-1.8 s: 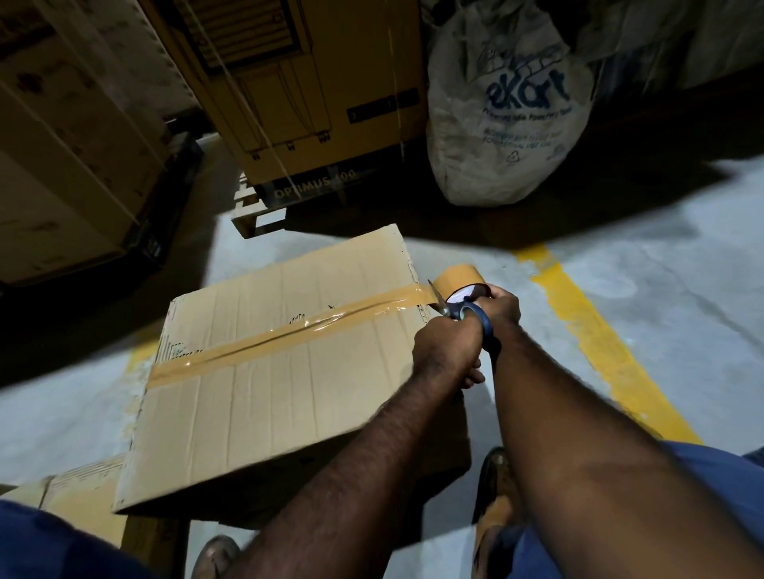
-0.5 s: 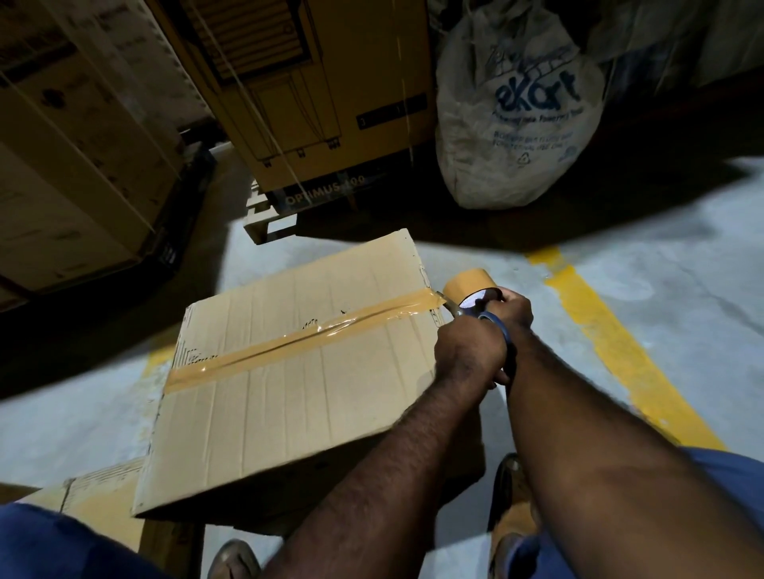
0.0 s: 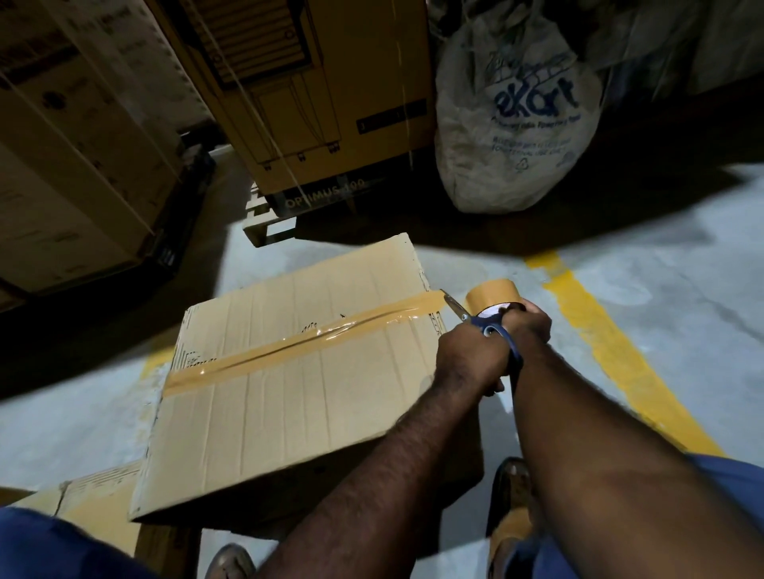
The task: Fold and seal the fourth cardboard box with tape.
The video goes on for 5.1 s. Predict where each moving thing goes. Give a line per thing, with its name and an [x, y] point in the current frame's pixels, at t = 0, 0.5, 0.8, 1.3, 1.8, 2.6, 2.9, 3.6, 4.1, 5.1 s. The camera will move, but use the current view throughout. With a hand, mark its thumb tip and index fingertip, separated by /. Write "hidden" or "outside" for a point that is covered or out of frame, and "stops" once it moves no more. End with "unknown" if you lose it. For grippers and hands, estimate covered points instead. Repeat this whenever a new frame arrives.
blue-handled scissors: [482, 325] [426, 315] [338, 331] [336, 350] stops
roll of brown packing tape: [494, 301] [501, 298] [497, 298] [492, 297] [493, 296] [461, 280] [460, 283] [425, 338] [344, 308] [406, 316]
left hand: [490, 338]/[496, 359] [435, 326]/[428, 327] [337, 352]/[338, 352] [444, 327]/[436, 311] [476, 328]/[455, 330] [413, 295]/[417, 303] [409, 284]/[419, 293] [359, 313]/[365, 318] [325, 267]/[327, 263] [388, 274]/[382, 268]
right hand: [510, 311]/[508, 300] [505, 310]/[512, 298] [499, 314]/[509, 300] [495, 311]/[502, 298] [497, 313]/[501, 296] [460, 295]/[473, 277] [476, 290]/[490, 270] [424, 366]/[464, 336] [349, 336]/[388, 241] [391, 267]/[386, 268]

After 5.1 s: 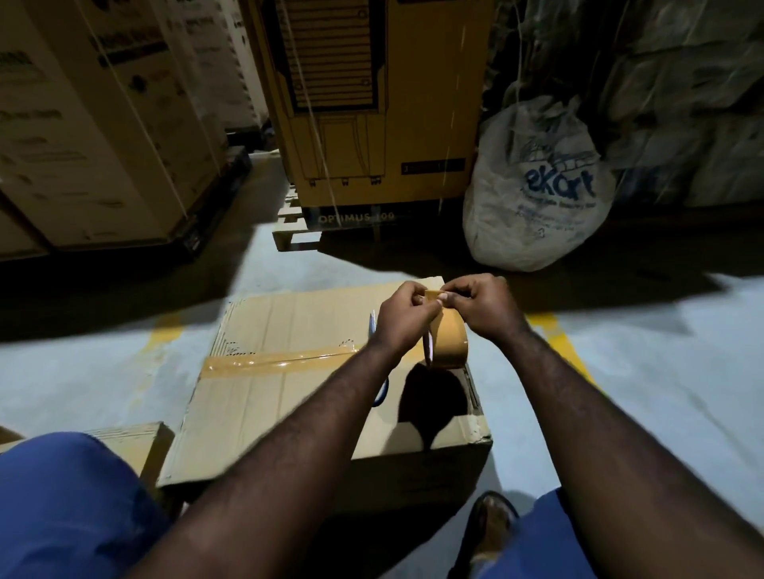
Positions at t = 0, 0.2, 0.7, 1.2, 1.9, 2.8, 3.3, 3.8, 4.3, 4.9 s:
roll of brown packing tape: [445, 338] [460, 342] [463, 335] [464, 295] [458, 317] [458, 316] [458, 315] [458, 317] [461, 318] [469, 315]
left hand: [438, 300]/[431, 295] [449, 305]/[447, 317] [463, 293]/[458, 287] [460, 250]/[455, 254] [444, 262]/[435, 264] [446, 277]/[427, 282] [435, 280]/[430, 283] [449, 270]/[444, 282] [449, 275]/[453, 288] [424, 289]/[435, 273]
right hand: [440, 296]/[436, 296] [455, 288]/[452, 286] [463, 286]/[465, 254] [466, 280]/[468, 300] [449, 282]/[466, 305] [451, 280]/[467, 297] [450, 280]/[469, 296] [449, 280]/[467, 293] [454, 280]/[470, 298] [459, 281]/[466, 305]

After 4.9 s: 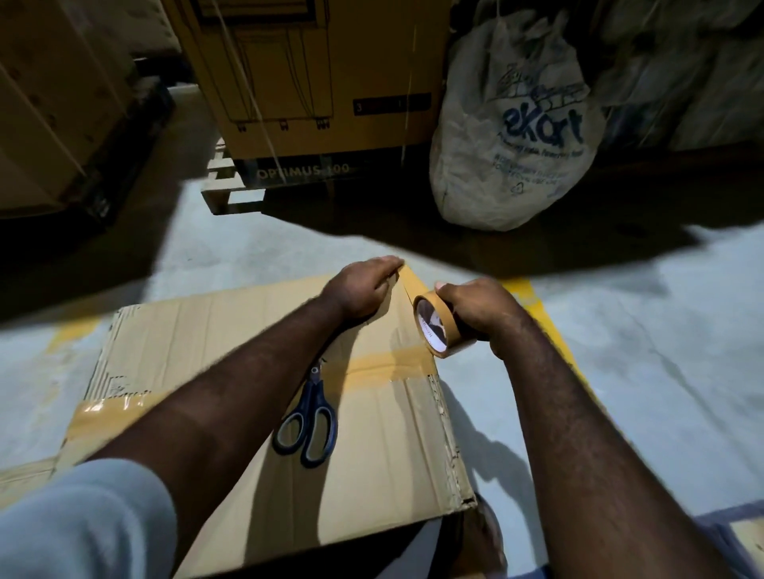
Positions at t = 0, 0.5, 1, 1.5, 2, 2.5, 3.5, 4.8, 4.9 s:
roll of brown packing tape: [442, 324] [435, 333] [435, 334] [440, 349] [438, 351] [443, 362] [449, 386] [470, 440] [471, 445]
left hand: [383, 278]/[397, 255] [388, 281]/[398, 257] [389, 306]/[405, 278] [392, 315]/[410, 286] [394, 344]/[415, 309] [403, 344]/[414, 309] [408, 366]/[427, 328] [422, 371]/[436, 332] [424, 393]/[444, 349]
right hand: [428, 280]/[438, 307] [421, 286]/[444, 301] [432, 305]/[425, 317] [422, 307]/[430, 324] [445, 307]/[437, 329] [445, 314]/[442, 337] [436, 329]/[445, 365] [483, 381]/[483, 409] [492, 403]/[491, 419]

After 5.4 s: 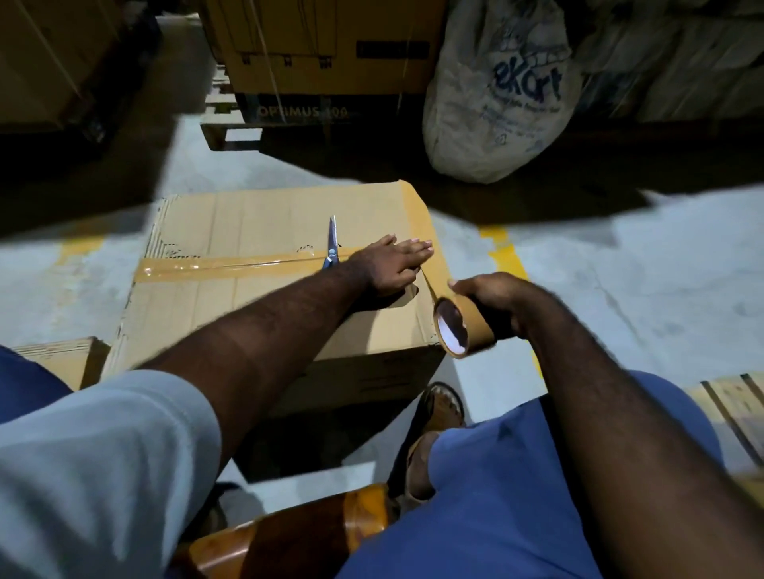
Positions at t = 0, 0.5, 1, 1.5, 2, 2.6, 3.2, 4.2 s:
roll of brown packing tape: [463, 326] [460, 330] [465, 368] [468, 377] stops
left hand: [416, 271]/[430, 248] [424, 294]/[435, 262] [422, 287]/[431, 252] [423, 287]/[431, 254] [442, 294]/[422, 253] [428, 247]/[410, 201] [423, 239]/[414, 213] [425, 214]/[407, 185]
right hand: [443, 284]/[448, 302] [462, 297]/[455, 311] [454, 327]/[460, 339] [457, 338]/[463, 346] [459, 320]/[476, 325] [416, 231]/[423, 211] [413, 210]/[408, 204] [427, 175]/[427, 196]

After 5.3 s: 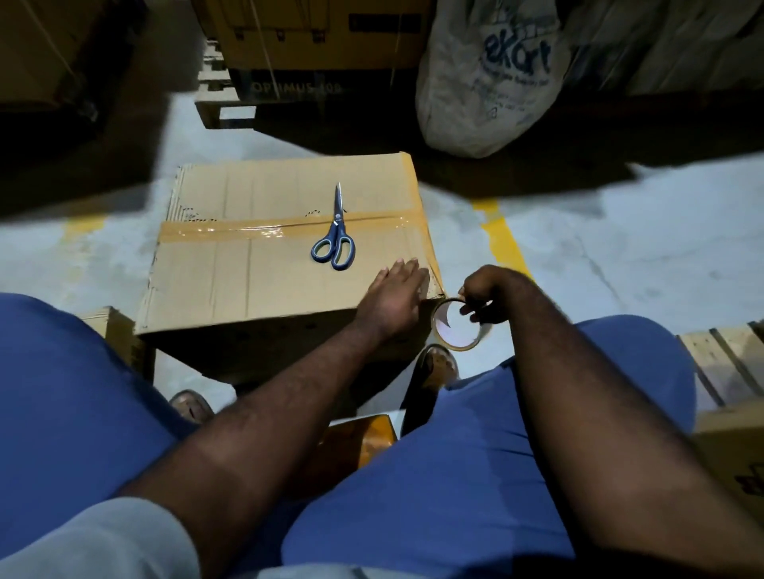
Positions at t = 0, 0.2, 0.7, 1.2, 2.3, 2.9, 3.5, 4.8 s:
blue-handled scissors: [337, 232] [337, 232] [337, 232] [337, 232] [339, 224] [390, 230] [437, 233] [519, 287]
roll of brown packing tape: [460, 324] [457, 324] [451, 341] stops
left hand: [410, 302]/[422, 263] [417, 303]/[436, 263] [420, 306]/[438, 272] [435, 283]/[424, 248] [344, 243]/[324, 232] [406, 250]/[398, 247] [446, 247]/[458, 260] [445, 319]/[441, 317]
right hand: [471, 297]/[468, 316] [451, 296]/[460, 311] [448, 316]/[456, 329] [428, 257]/[425, 259] [430, 207]/[418, 221] [421, 256]/[412, 257] [458, 264]/[458, 266] [556, 296]/[539, 294]

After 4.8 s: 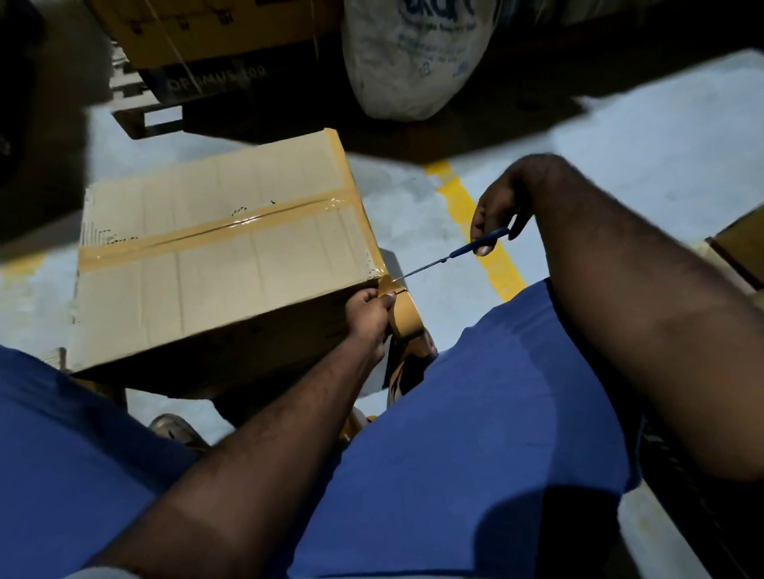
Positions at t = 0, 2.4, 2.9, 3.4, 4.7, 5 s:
blue-handled scissors: [463, 249] hidden hidden [393, 225] [316, 240] [316, 240]
roll of brown packing tape: [405, 314] [406, 323] [409, 332] [364, 319] [302, 309] [302, 309]
left hand: [394, 296]/[389, 296] [402, 304]/[403, 303] [404, 313]/[406, 313] [369, 287]/[366, 293] [304, 279]/[304, 286] [305, 280]/[307, 289]

